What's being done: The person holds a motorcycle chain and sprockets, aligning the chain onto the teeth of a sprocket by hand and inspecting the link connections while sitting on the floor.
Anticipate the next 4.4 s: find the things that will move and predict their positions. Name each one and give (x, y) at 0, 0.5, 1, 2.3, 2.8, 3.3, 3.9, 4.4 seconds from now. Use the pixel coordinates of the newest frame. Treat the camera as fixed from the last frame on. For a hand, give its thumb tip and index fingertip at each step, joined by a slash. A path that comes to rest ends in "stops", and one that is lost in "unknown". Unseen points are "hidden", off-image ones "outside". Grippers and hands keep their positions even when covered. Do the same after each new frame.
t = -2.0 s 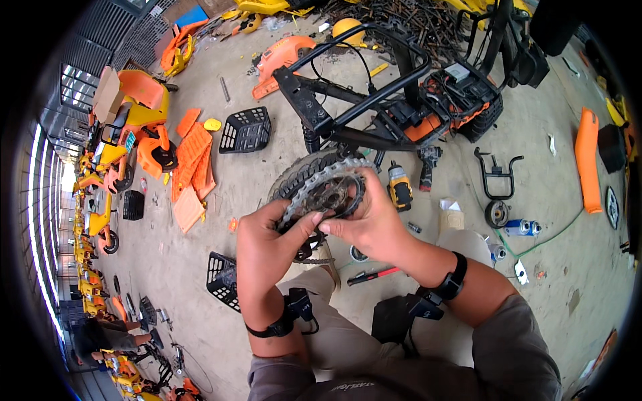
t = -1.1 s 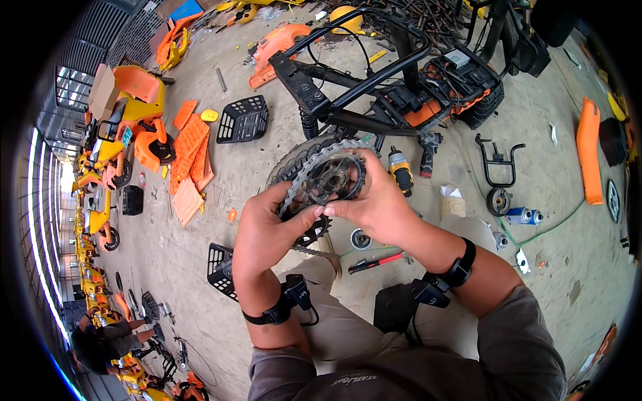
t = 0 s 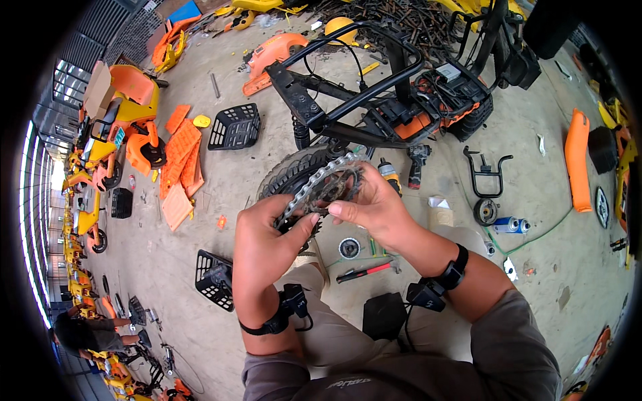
metal chain with black sprockets: (317, 195) (314, 201) (314, 207) (293, 192) (288, 180) (284, 174) (284, 173) (288, 180)
left hand: (312, 221)/(302, 212) (304, 226)/(292, 219) (301, 227)/(289, 227) (290, 208)/(278, 210) (284, 195)/(276, 192) (283, 188)/(275, 183) (278, 193)/(268, 188) (283, 205)/(271, 202)
right hand: (333, 207)/(334, 168) (359, 198)/(358, 193) (362, 185)/(351, 181) (329, 205)/(320, 200) (314, 214)/(302, 197) (308, 218)/(298, 209) (314, 216)/(307, 209) (305, 236)/(305, 236)

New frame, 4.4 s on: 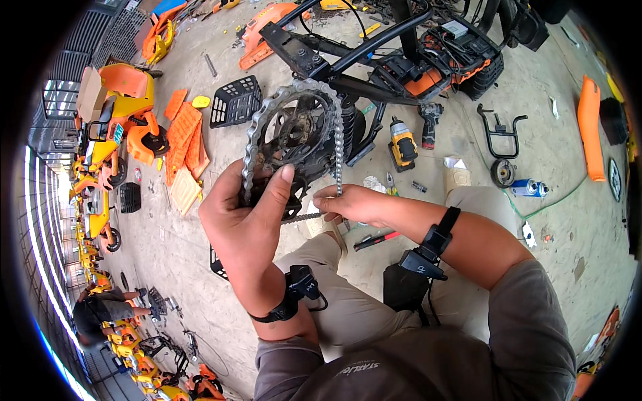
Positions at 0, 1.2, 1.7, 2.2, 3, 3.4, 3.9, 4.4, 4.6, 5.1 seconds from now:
metal chain with black sprockets: (292, 142) (293, 144) (274, 141) (236, 142) (269, 146) (297, 138) (305, 136) (307, 135) (311, 136) (313, 135)
left hand: (287, 168)/(272, 166) (286, 171)/(270, 164) (278, 171)/(257, 160) (250, 166)/(228, 156) (262, 169)/(242, 158) (290, 167)/(270, 152) (294, 163)/(277, 151) (297, 161)/(278, 148) (300, 162)/(282, 150) (303, 161)/(284, 147)
right hand: (316, 203)/(317, 203) (356, 177)/(381, 164) (315, 207)/(309, 208) (333, 203)/(332, 198) (374, 136)/(369, 122) (373, 124)/(373, 93) (371, 126)/(374, 89) (379, 120)/(387, 93) (381, 120)/(391, 98) (384, 119)/(389, 107)

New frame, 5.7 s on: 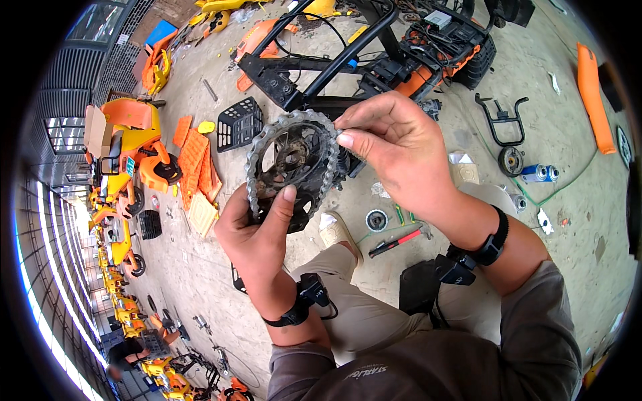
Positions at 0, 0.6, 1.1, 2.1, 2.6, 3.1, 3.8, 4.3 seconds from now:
right hand: (347, 139)/(352, 124) (351, 139)/(358, 125) (354, 140)/(364, 131) (347, 152)/(336, 138) (353, 156)/(347, 143) (347, 156)/(335, 151) (354, 150)/(349, 138) (353, 144)/(346, 131)

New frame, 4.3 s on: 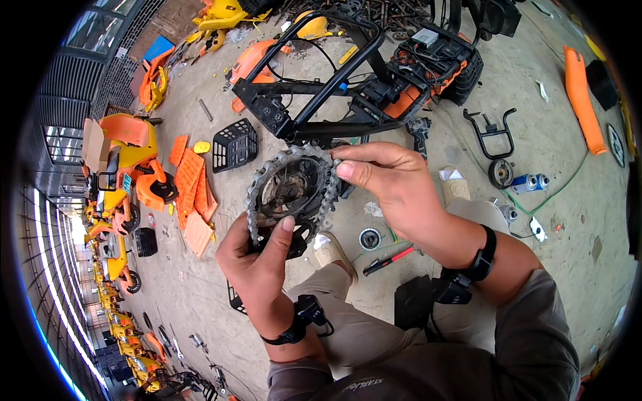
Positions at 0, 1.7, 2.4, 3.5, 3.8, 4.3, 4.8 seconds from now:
right hand: (342, 170)/(336, 158) (343, 168)/(344, 152) (344, 165)/(346, 149) (345, 164)/(348, 150) (345, 164)/(348, 148) (342, 165)/(345, 147) (340, 167)/(341, 147)

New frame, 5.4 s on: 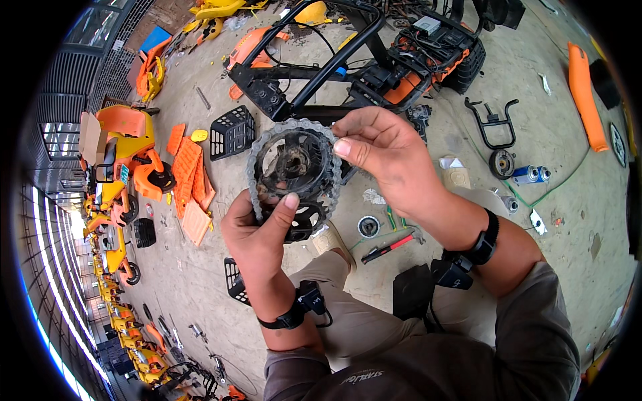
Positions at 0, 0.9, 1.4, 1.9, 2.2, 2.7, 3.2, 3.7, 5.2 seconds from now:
left hand: (293, 196)/(280, 188) (298, 192)/(287, 186) (301, 191)/(289, 183) (306, 195)/(290, 184) (306, 189)/(294, 180) (305, 191)/(294, 180) (302, 190)/(290, 178) stops
right hand: (341, 147)/(341, 128) (347, 138)/(344, 122) (354, 135)/(352, 116) (363, 143)/(363, 116) (362, 139)/(362, 116) (359, 139)/(357, 116) (354, 136)/(352, 115) stops

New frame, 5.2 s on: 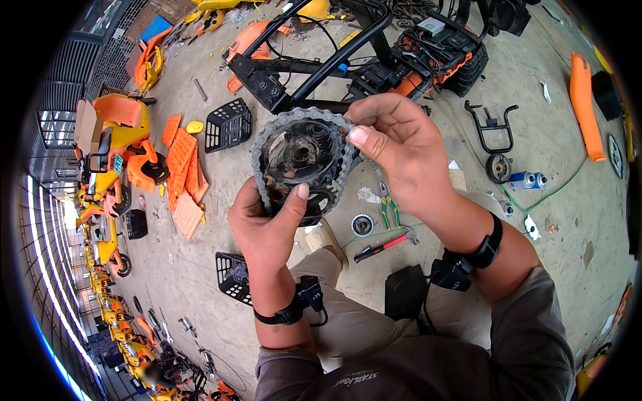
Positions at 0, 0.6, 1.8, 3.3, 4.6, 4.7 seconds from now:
right hand: (354, 135)/(356, 114) (355, 138)/(350, 113) (353, 136)/(345, 111) (354, 133)/(348, 110) (351, 132)/(346, 102) (351, 131)/(346, 103)

